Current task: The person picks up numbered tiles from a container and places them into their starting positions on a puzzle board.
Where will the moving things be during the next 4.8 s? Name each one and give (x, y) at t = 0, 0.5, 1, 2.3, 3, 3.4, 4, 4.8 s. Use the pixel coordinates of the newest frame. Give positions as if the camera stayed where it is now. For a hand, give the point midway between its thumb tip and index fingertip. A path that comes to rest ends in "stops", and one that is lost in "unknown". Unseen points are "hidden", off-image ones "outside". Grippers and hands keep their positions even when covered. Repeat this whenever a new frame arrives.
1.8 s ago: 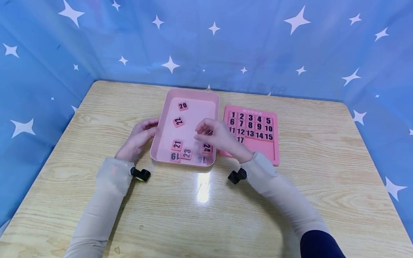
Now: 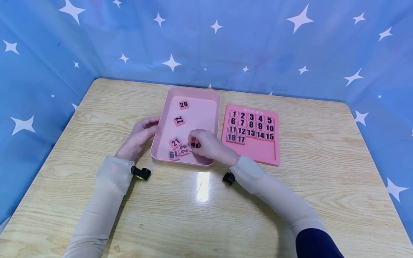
pink number tile 18: (195, 145) (195, 142) (195, 141) (248, 141) (254, 144) (252, 145) (252, 146) (254, 149)
right hand: (196, 148) (198, 142) (200, 144) (254, 145) (261, 150) (260, 153) (261, 150) (262, 150)

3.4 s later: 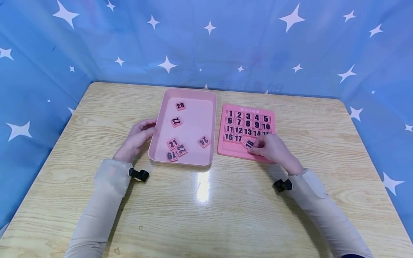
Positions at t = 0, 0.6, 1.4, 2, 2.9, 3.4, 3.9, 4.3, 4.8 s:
right hand: (257, 151) (258, 149) (258, 148) (258, 148) (253, 139) (208, 138) (177, 155) (176, 155) (177, 151)

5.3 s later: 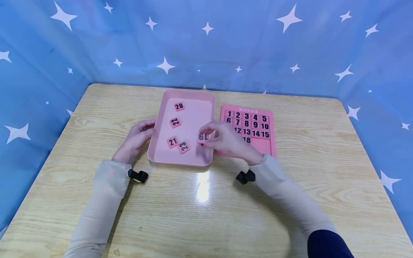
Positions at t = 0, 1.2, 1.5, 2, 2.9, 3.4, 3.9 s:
pink number tile 19: (203, 137) (261, 147) (260, 147) (260, 148) (258, 143) stops
right hand: (207, 139) (266, 150) (266, 149) (265, 150) (267, 150) (266, 148) (263, 129)

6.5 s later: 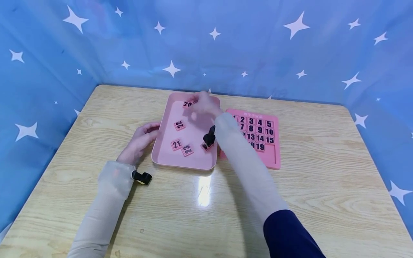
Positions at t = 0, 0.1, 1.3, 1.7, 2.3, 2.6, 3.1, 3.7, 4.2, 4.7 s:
pink number tile 20: hidden (191, 101) (272, 143) (272, 149) stops

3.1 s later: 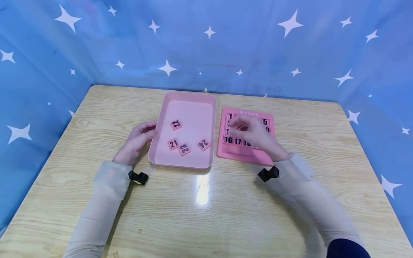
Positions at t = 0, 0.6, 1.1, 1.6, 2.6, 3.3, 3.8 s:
pink number tile 21: (173, 144) (173, 144) (173, 144) (173, 143) (207, 136) (229, 148) (227, 148)
right hand: (235, 129) (187, 140) (177, 142) (179, 142) (212, 137) (235, 149) (235, 151)

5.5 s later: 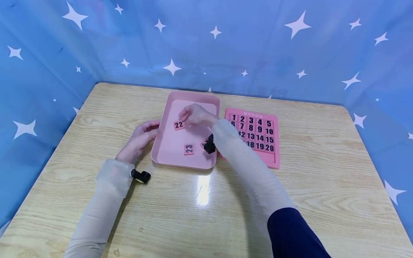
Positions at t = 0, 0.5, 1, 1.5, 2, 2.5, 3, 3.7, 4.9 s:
pink number tile 22: (179, 125) (198, 132) (219, 139) (240, 146) (242, 151) stops

